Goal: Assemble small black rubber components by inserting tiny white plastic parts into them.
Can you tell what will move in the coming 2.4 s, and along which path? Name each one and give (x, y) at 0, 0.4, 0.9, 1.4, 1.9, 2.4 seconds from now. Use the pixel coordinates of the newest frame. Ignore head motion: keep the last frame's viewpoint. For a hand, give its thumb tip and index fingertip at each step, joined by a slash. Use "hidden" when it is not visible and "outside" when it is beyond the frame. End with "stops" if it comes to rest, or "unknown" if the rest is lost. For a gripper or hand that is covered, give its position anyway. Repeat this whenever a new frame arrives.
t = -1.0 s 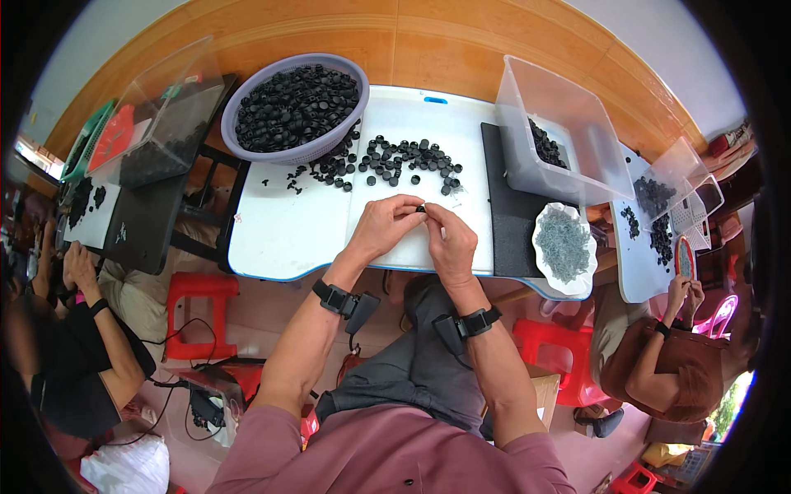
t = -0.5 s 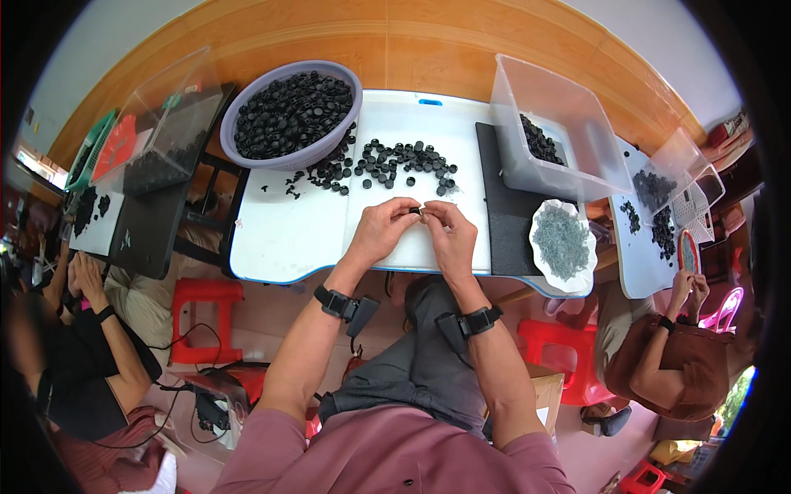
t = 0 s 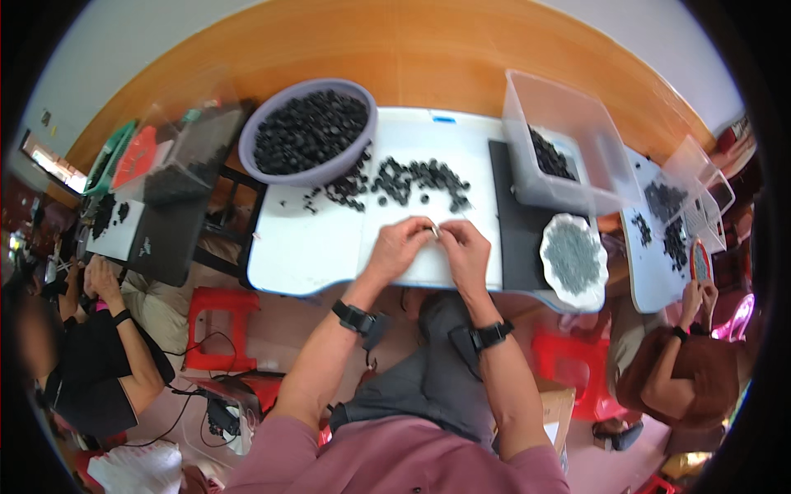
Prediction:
left hand: (428, 235)/(430, 228) (428, 238)/(425, 225) (427, 228)/(424, 218) (429, 230)/(425, 220) (348, 167)/(342, 156) (412, 200)/(408, 185)
right hand: (442, 230)/(441, 226) (451, 326)/(473, 287) unknown

